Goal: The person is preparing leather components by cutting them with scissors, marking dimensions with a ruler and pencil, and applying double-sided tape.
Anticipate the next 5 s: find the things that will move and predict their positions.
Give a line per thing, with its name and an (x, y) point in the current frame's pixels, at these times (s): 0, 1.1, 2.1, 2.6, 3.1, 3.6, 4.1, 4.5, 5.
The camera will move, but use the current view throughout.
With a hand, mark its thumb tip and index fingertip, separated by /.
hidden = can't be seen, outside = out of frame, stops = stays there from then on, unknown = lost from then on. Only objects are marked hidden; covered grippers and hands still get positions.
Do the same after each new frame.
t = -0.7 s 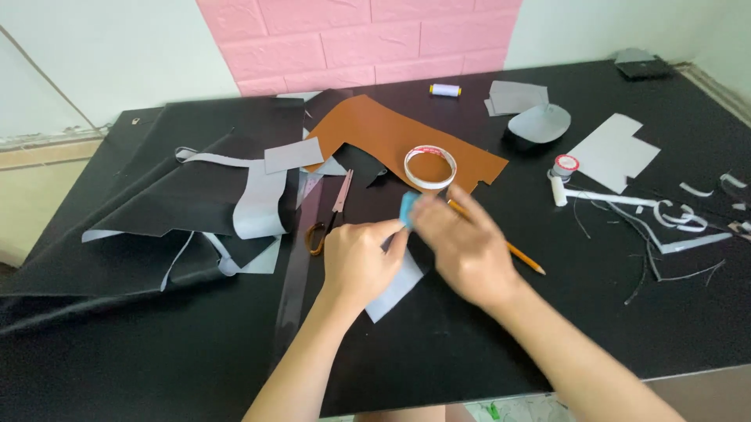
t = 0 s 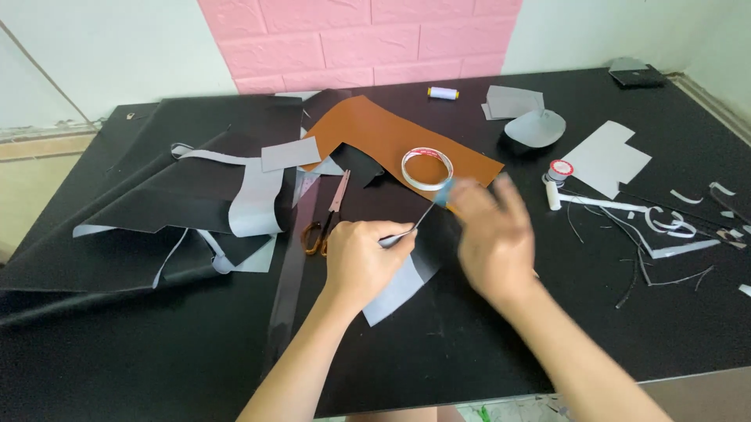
black and gray leather piece: (405, 279) (429, 281) (439, 251) (438, 244) (432, 249) (435, 247) (486, 237) (433, 235) (422, 211)
small blue sandpaper piece: (444, 193) (447, 204) (434, 204) (451, 197) (411, 210) (424, 201) (394, 227) (466, 188) (489, 177)
left hand: (414, 230)/(413, 229) (427, 245)/(433, 235) (416, 226)/(421, 236) (415, 218)/(424, 208) (417, 223)/(422, 225) (413, 218)/(415, 217) (417, 236)/(419, 254) (404, 214)/(413, 204) (381, 202)/(378, 183)
right hand: (471, 215)/(450, 196) (477, 216)/(452, 193) (467, 213)/(446, 196) (476, 209)/(461, 191) (441, 218)/(419, 210) (454, 216)/(435, 204) (420, 242)/(401, 237) (492, 195)/(474, 186) (496, 184)/(490, 178)

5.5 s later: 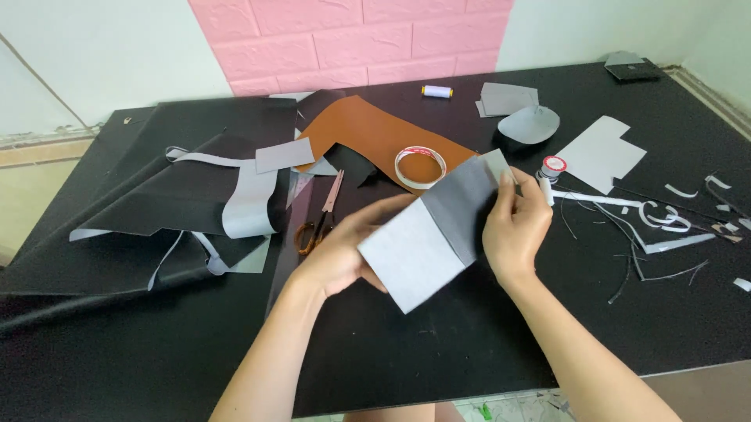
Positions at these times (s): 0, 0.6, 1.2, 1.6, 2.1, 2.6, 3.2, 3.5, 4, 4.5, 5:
black and gray leather piece: (437, 232) (452, 216) (409, 213) (403, 224) (392, 232) (397, 220) (403, 229) (397, 240) (399, 226) (401, 230) (398, 239)
left hand: (398, 222)/(408, 198) (427, 224)/(426, 206) (390, 207)/(392, 188) (377, 200)/(383, 207) (359, 185)/(366, 233) (365, 192)/(375, 217) (369, 195)/(378, 221) (363, 184)/(384, 220) (374, 188)/(381, 222) (367, 192)/(375, 231) (373, 191)/(383, 203)
right hand: (507, 181)/(500, 173) (473, 193)/(472, 185) (449, 205)/(444, 204) (416, 225)/(412, 232) (408, 234)/(403, 243) (413, 221)/(405, 231) (418, 214)/(407, 217) (414, 226)/(407, 232) (409, 228)/(403, 223) (424, 221)/(417, 217) (413, 239)/(408, 221)

